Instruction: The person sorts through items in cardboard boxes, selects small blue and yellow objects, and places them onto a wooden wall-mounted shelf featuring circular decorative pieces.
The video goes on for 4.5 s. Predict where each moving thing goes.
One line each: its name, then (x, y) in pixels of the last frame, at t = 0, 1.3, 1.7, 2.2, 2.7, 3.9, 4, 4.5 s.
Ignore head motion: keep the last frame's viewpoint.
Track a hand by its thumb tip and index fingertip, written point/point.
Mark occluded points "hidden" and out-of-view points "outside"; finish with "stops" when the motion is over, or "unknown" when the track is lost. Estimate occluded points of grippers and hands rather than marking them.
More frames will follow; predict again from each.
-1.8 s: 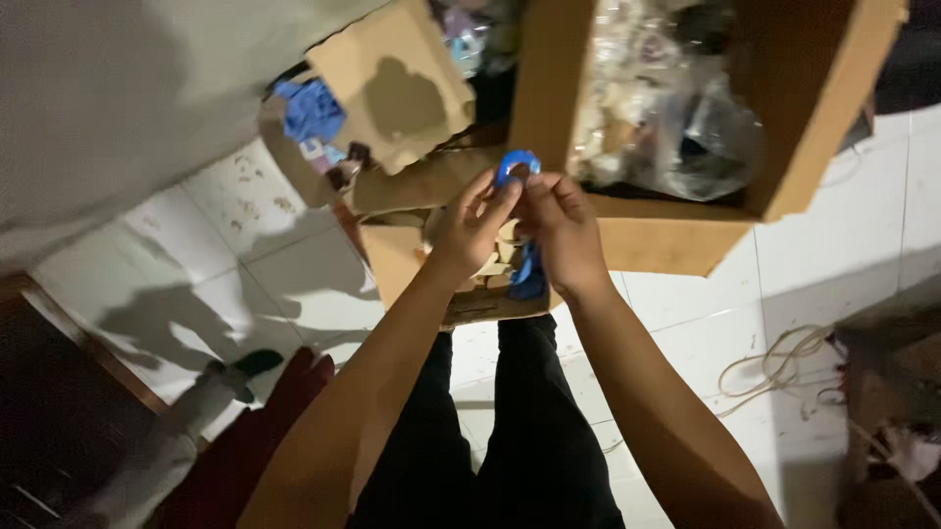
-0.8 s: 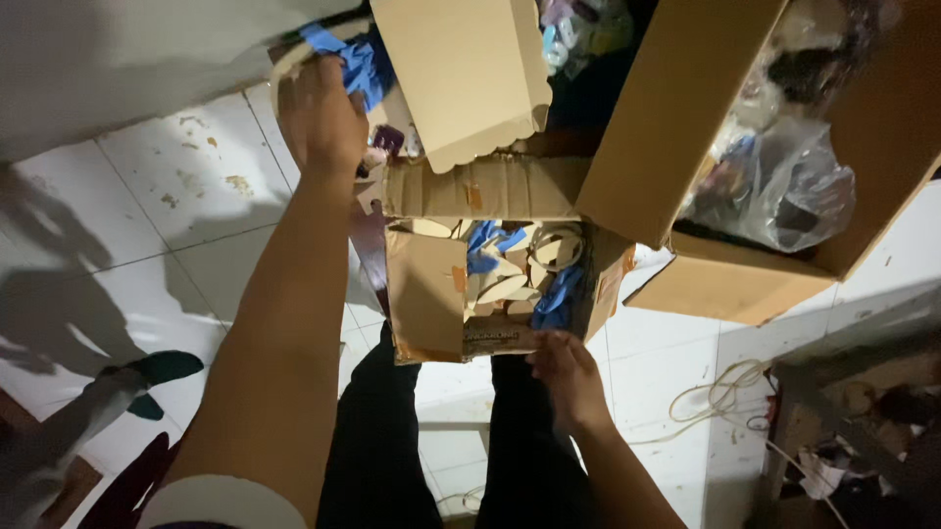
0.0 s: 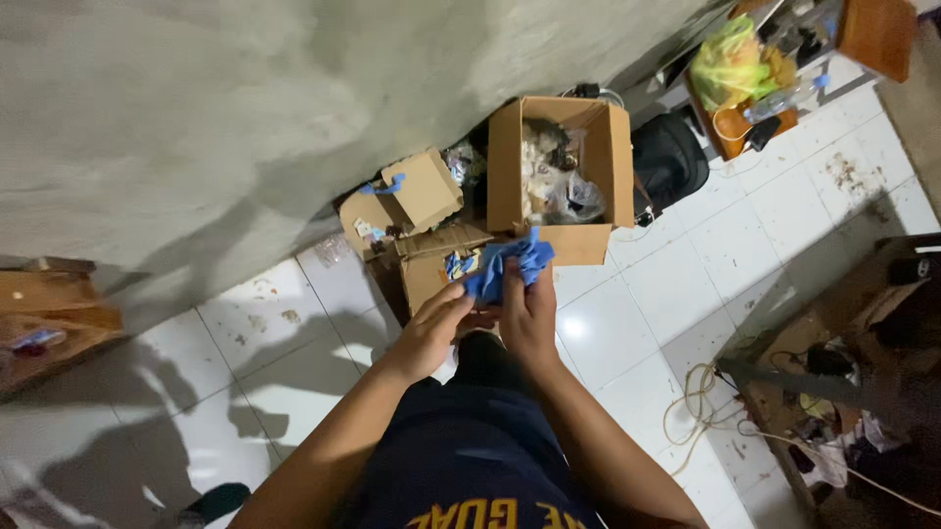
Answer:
blue resin letter D: hidden hidden (662, 188) (719, 198) (689, 182) (634, 207) (631, 204) (618, 208)
light blue cloth: (509, 267) (622, 174) (634, 183) (680, 189) (658, 216) (626, 137) (649, 151) (615, 166)
left hand: (485, 301)/(502, 280) (620, 221)/(608, 165) (664, 223)/(670, 147) (720, 226)/(737, 152) (681, 219)/(685, 149) (641, 242)/(626, 178) (650, 234)/(622, 170) (637, 231)/(609, 166)
right hand: (515, 264)/(509, 251) (678, 186)/(667, 174) (666, 212)/(657, 204) (703, 224)/(692, 218) (717, 209)/(681, 219) (657, 163)/(641, 142) (697, 184)/(692, 169) (663, 200)/(656, 186)

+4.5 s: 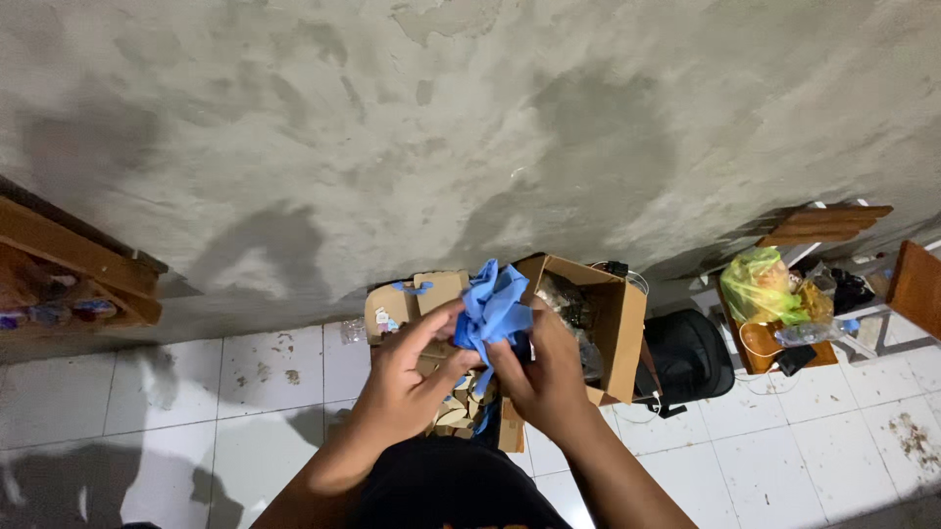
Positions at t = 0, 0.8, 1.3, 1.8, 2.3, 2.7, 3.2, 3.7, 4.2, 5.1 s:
blue resin letter D: (465, 332) (468, 338) (450, 333) (458, 338) (465, 343) (469, 337) (474, 328) (479, 319) (426, 311) (148, 280)
light blue cloth: (496, 309) (509, 323) (493, 327) (486, 355) (555, 321) (533, 290) (563, 343) (559, 319) (485, 304) (236, 304)
left hand: (472, 353)/(468, 301) (478, 368)/(471, 309) (455, 360)/(460, 309) (481, 383)/(491, 364) (445, 353)/(481, 318) (503, 312)/(525, 302) (535, 357)/(539, 341) (478, 327)/(486, 307) (419, 315)/(433, 281) (141, 297)/(144, 271)
right hand: (494, 335)/(495, 325) (507, 347)/(503, 339) (491, 351)/(488, 343) (503, 376)/(513, 370) (574, 329)/(581, 307) (546, 293)/(532, 294) (566, 366)/(567, 405) (583, 325)/(580, 296) (496, 323)/(490, 310) (228, 328)/(245, 321)

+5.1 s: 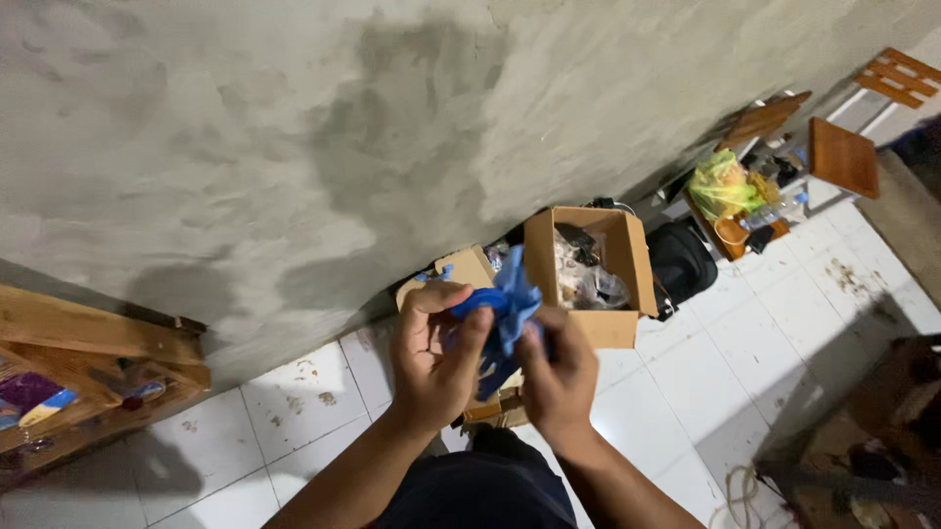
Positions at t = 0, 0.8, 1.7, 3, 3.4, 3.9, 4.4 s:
blue resin letter D: (478, 304) (357, 353) (491, 336) hidden hidden (618, 243) (706, 235)
light blue cloth: (510, 309) (398, 346) (508, 311) (655, 247) (665, 233) (647, 241) (679, 281)
left hand: (480, 321)/(468, 298) (367, 364)/(359, 336) (499, 351)/(498, 312) (596, 259)/(596, 242) (601, 265)/(595, 237) (624, 252)/(608, 224) (703, 249)/(708, 221)
right hand: (525, 330)/(517, 322) (414, 386)/(405, 358) (517, 326)/(525, 308) (652, 271)/(651, 258) (667, 253)/(665, 241) (643, 269)/(640, 244) (668, 260)/(662, 270)

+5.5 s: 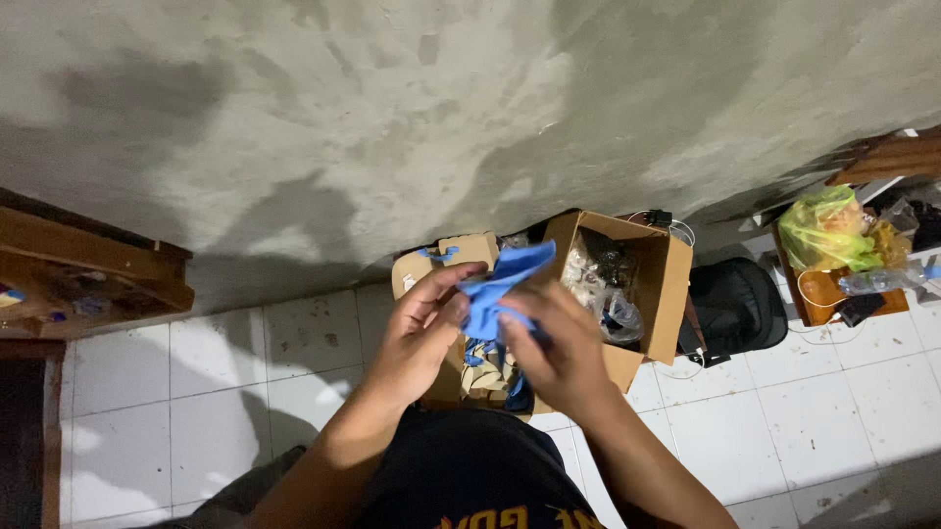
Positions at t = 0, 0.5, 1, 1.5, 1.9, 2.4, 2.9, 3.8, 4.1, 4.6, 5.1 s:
blue resin letter D: hidden (490, 279) (469, 274) (449, 269) (434, 265) (449, 275) (444, 283) (401, 306) (363, 322) (75, 455) outside
light blue cloth: (500, 291) (502, 312) (462, 282) (476, 267) (503, 275) (511, 257) (483, 310) (501, 355) (473, 267) stops
left hand: (466, 298)/(482, 264) (480, 294)/(490, 254) (475, 303)/(492, 274) (465, 285)/(481, 262) (440, 276)/(453, 251) (439, 275)/(446, 250) (443, 283)/(438, 255) (397, 308)/(386, 296) (357, 327)/(351, 308) outside outside
right hand: (505, 322)/(499, 306) (525, 318)/(534, 315) (509, 304)/(500, 302) (486, 265)/(486, 251) (480, 266)/(480, 251) (504, 261)/(513, 244) (484, 306)/(484, 304) (507, 335)/(499, 333) (462, 302)/(465, 307) (134, 409)/(125, 415) outside

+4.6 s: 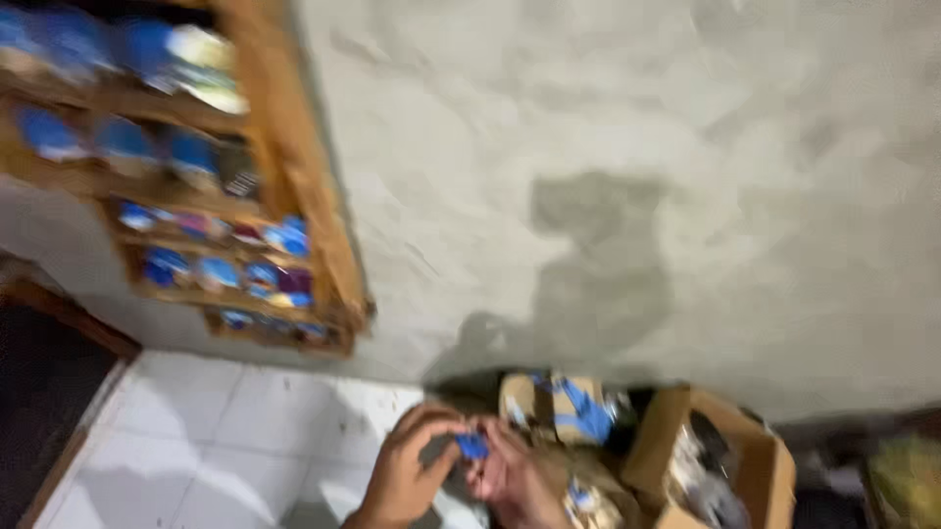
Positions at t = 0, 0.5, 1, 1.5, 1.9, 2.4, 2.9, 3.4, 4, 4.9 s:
blue resin letter D: (472, 444) (242, 406) (149, 241) (93, 142) (30, 108) outside (1, 63) (73, 49) (86, 35) hidden
left hand: (457, 440)/(465, 430) (206, 446)/(212, 395) (107, 259)/(124, 223) (51, 146)/(87, 133) outside/(27, 78) outside outside (42, 56)/(56, 34) (77, 59)/(68, 35) (112, 221)/(123, 224)
right hand: (488, 424)/(473, 427) (264, 405)/(273, 382) (166, 269)/(189, 226) (108, 166)/(123, 137) (44, 142)/(66, 101) (19, 167)/(43, 133) (30, 95)/(43, 61) (83, 62)/(93, 49) (93, 45)/(91, 31) (169, 336)/(186, 334)

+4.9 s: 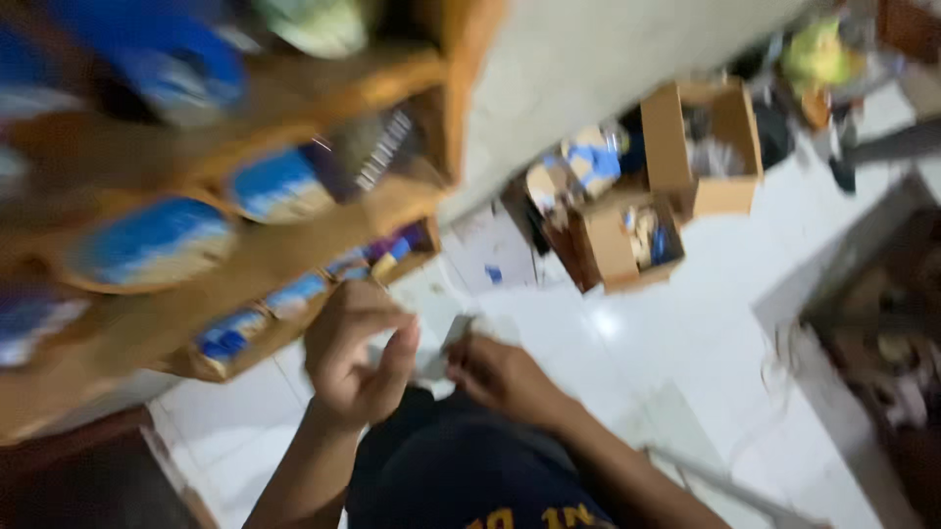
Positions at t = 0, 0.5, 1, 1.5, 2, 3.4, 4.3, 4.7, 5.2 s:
small yellow and blue resin piece: hidden hidden hidden hidden hidden hidden (698, 171) (706, 163) (762, 133)
left hand: (412, 331)/(414, 322) (604, 305)/(601, 298) (706, 261)/(699, 259) (742, 198)/(734, 194) (773, 157)/(775, 153) (719, 152)/(716, 152) (719, 153)/(714, 155) (715, 157)/(712, 159) (767, 131)/(756, 132)
right hand: (450, 375)/(454, 360) (656, 337)/(650, 326) (705, 271)/(699, 269) (733, 222)/(737, 211) (754, 153)/(748, 155) (720, 164)/(720, 169) (712, 176)/(714, 179) (711, 162)/(710, 169) (765, 137)/(763, 142)

